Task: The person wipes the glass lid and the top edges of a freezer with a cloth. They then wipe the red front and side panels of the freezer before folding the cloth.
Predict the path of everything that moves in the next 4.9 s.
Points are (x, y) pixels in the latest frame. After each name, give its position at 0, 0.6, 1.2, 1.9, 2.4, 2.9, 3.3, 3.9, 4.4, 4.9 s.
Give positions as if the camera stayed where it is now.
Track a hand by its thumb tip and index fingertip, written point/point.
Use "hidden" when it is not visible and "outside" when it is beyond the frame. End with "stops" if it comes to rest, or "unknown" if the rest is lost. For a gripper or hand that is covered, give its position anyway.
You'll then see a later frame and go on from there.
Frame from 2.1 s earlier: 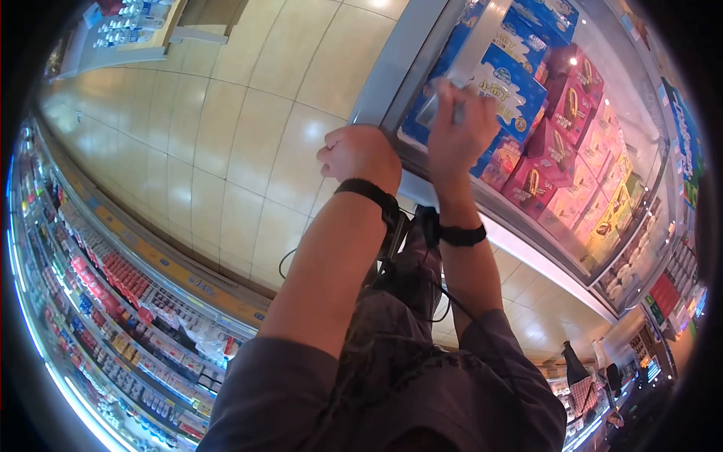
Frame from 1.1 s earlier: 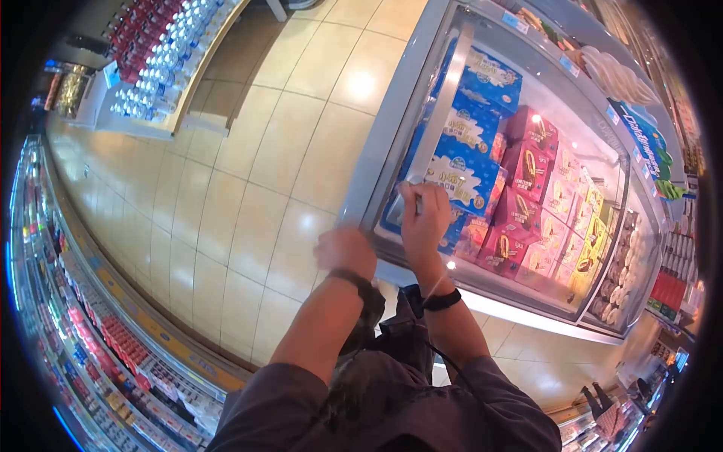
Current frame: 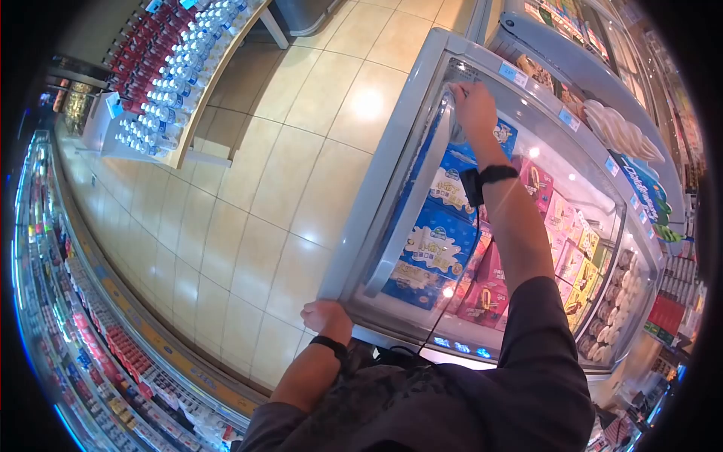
grey cleaning cloth: (463, 113) (469, 110) (474, 116) (471, 161) (423, 257) (400, 329) (419, 421) (452, 433) (270, 357) (186, 295)
left hand: (306, 308)/(313, 306) (308, 308)/(315, 305) (306, 308)/(315, 306) (307, 307)/(315, 305) (339, 307)/(329, 305) (310, 283)/(323, 281) (323, 286)/(333, 280) (343, 306)/(345, 290) (259, 356)/(270, 342) (181, 282)/(180, 275)
right hand: (455, 90)/(459, 92) (457, 75)/(462, 77) (461, 77)/(464, 77) (456, 123)/(460, 121) (417, 229)/(419, 217) (401, 322)/(406, 315) (444, 424)/(450, 421) (456, 434)/(459, 429) (272, 353)/(276, 344) (180, 287)/(181, 280)

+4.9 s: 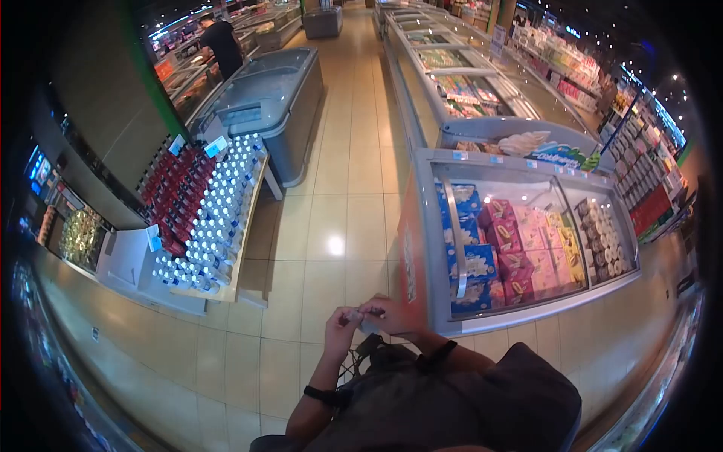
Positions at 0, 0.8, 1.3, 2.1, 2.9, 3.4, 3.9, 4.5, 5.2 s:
grey cleaning cloth: (367, 323) (371, 210) (382, 166) (424, 137) (435, 163) (434, 163) (442, 204) (443, 207) (437, 183)
left hand: (360, 316)/(358, 311) (366, 202)/(370, 199) (378, 165)/(384, 162) (427, 139)/(427, 141) (435, 176)/(437, 173) (434, 177)/(434, 173) (438, 212)/(441, 211) (438, 225)/(444, 223) (425, 182)/(433, 184)
right hand: (364, 315)/(363, 312) (381, 207)/(384, 201) (387, 167)/(393, 167) (437, 250)/(449, 256) (472, 285)/(477, 296) stops

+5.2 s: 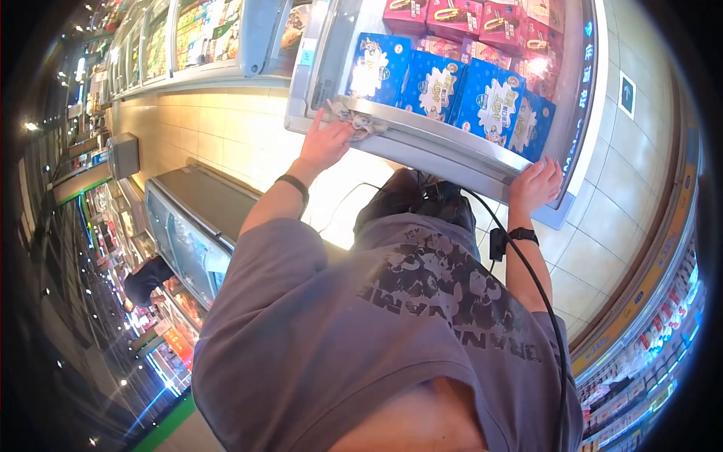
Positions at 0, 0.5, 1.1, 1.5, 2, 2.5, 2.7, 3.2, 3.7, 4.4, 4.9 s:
grey cleaning cloth: (352, 120) (346, 121) (329, 101) (321, 98) (324, 97) (319, 96) (336, 104) (348, 113) (353, 116) (378, 130) (404, 138)
left hand: (345, 141)/(352, 129) (326, 135)/(334, 126) (324, 123)/(326, 116) (318, 115)/(320, 111) (324, 117)/(328, 111) (319, 113)/(323, 110) (347, 123)/(352, 119) (373, 129)/(379, 124) (382, 132)/(386, 125) (416, 140)/(414, 137) (441, 151)/(436, 147)
right hand: (539, 162)/(548, 156) (540, 163)/(547, 155) (541, 166)/(548, 158) (543, 167)/(551, 162) (545, 167)/(551, 165) (543, 165)/(550, 162) (543, 165)/(550, 161) (543, 163)/(550, 160) (550, 180)/(555, 173) (482, 345)/(478, 335) (480, 328)/(476, 318)

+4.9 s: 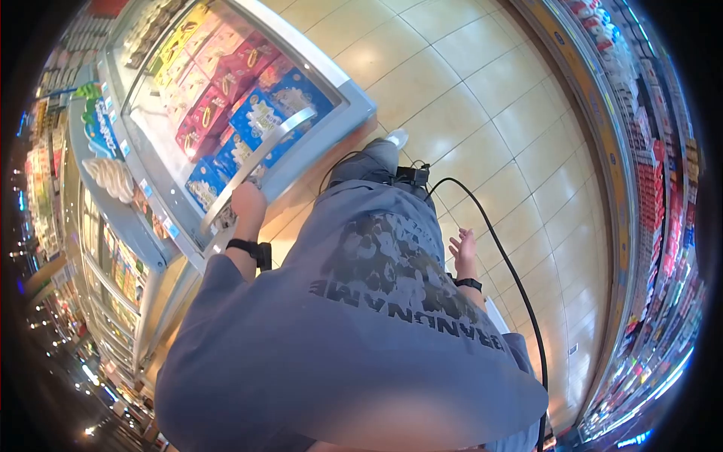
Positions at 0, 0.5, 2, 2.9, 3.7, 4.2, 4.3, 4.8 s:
grey cleaning cloth: (229, 210) (251, 185) (291, 82) hidden hidden outside stops
left hand: (253, 190)/(252, 191) (271, 171)/(269, 173) (302, 67)/(296, 74) (274, 42)/(266, 47) outside outside stops
right hand: (469, 230)/(460, 228) (505, 194)/(494, 199) (525, 34)/(520, 43) outside outside outside outside outside

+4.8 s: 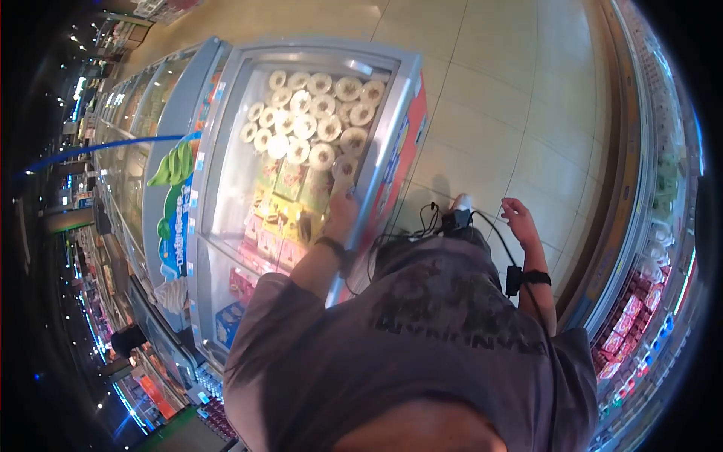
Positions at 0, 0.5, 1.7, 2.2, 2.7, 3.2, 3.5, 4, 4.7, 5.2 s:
grey cleaning cloth: (345, 181) (358, 148) (366, 63) (382, 71) (441, 28) outside outside outside outside (322, 24)
left hand: (350, 192)/(348, 182) (374, 140)/(374, 129) (364, 55)/(358, 54) (383, 73)/(381, 71) (432, 26)/(426, 21) outside outside outside (313, 38)/(311, 51) (317, 43)/(307, 47)
right hand: (505, 206)/(503, 203) (535, 216)/(533, 216) (540, 122)/(538, 125) (555, 133)/(551, 135) (553, 45)/(547, 42) outside outside outside outside (317, 24)/(316, 30)

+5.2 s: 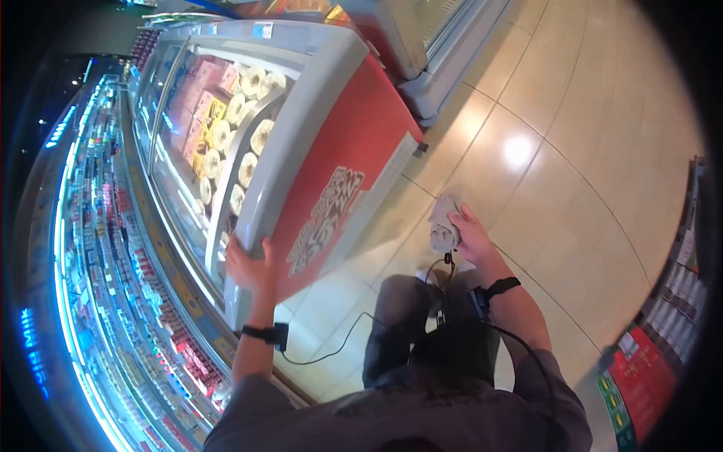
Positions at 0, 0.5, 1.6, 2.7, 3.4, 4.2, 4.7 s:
grey cleaning cloth: (445, 224) (415, 136) (401, 124) (355, 120) (347, 92) (363, 83) (366, 74)
left hand: (263, 241)/(233, 233) (253, 235)/(232, 238) (252, 232)/(232, 241) (247, 238)/(231, 244) (244, 241)/(230, 242) (242, 245)/(231, 246) (242, 246)/(230, 246)
right hand: (449, 214)/(445, 203) (409, 133)/(415, 117) (387, 110)/(394, 98) (317, 131)/(313, 110) (317, 63)/(315, 54) (310, 52)/(314, 41) (316, 40)/(325, 28)

